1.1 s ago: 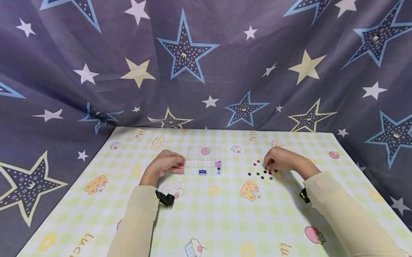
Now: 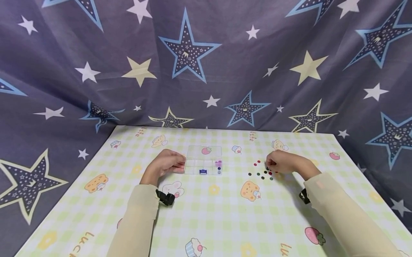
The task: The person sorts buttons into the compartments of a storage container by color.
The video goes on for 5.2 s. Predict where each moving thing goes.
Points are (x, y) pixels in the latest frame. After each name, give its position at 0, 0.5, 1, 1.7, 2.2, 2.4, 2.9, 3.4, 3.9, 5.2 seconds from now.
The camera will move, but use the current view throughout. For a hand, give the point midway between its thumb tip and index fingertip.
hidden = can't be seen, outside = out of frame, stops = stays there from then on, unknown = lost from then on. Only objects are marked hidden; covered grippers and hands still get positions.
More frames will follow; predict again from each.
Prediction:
dark blue button: (267, 167) (266, 162) (260, 162) (253, 160) (245, 160) (242, 160) (230, 158) (221, 161) (218, 164) (216, 168)
right hand: (265, 167) (264, 164) (259, 161) (250, 160) (242, 159) (239, 159) (229, 157) (221, 159) (216, 163) (229, 158)

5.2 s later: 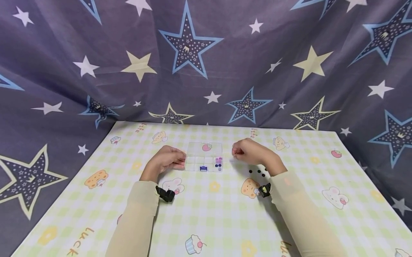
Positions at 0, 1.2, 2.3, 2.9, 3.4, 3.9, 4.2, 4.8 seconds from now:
red button: hidden (259, 158) (259, 159) (259, 159) (258, 158) (253, 155) (250, 154) (242, 153)
right hand: (230, 156) (253, 155) (254, 159) (255, 159) (254, 158) (250, 155) (247, 154) (238, 153)

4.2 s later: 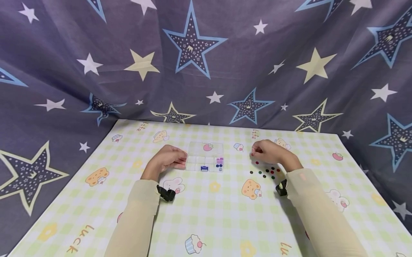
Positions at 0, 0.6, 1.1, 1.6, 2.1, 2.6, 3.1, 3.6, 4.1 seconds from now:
red button: (252, 155) (243, 154) (235, 153) (225, 153) (218, 154) (212, 156) stops
right hand: (248, 155) (240, 154) (232, 152) (223, 153) (215, 153) (209, 155) (211, 155) (226, 153) (242, 153)

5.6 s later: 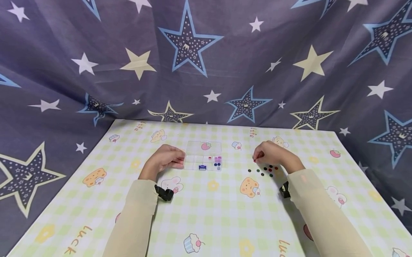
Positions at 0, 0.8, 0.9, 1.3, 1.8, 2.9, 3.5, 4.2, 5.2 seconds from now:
red button: (254, 161) (255, 161) (255, 160) (252, 158) (246, 157) (227, 153) (216, 155) (210, 157) (210, 157)
right hand: (249, 161) (250, 161) (250, 161) (247, 158) (242, 156) (224, 153) (213, 155) (208, 155) (235, 152)

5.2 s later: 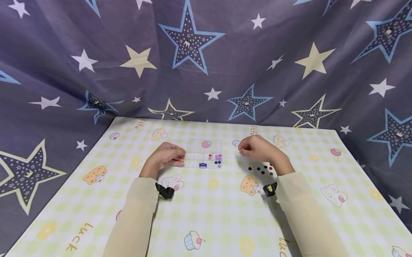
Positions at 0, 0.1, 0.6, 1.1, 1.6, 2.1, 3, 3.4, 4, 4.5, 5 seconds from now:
red button: (277, 166) (277, 166) (277, 166) (277, 166) (277, 166) (277, 166) (276, 166) (277, 166) (275, 164) (269, 161) (255, 155)
right hand: (235, 151) (238, 151) (258, 155) (272, 161) (273, 166) (271, 166) (272, 166) (272, 167) (272, 164) (265, 160) (252, 156)

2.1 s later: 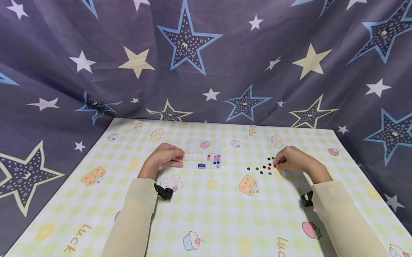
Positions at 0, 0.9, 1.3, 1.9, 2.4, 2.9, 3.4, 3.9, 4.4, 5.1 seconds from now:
red button: (275, 166) (274, 166) (275, 166) (273, 164) (267, 161) (253, 155) (240, 152) (231, 151) (224, 151) (215, 154)
right hand: (269, 166) (270, 166) (270, 167) (270, 164) (263, 161) (250, 157) (236, 153) (228, 152) (222, 152) (211, 153)

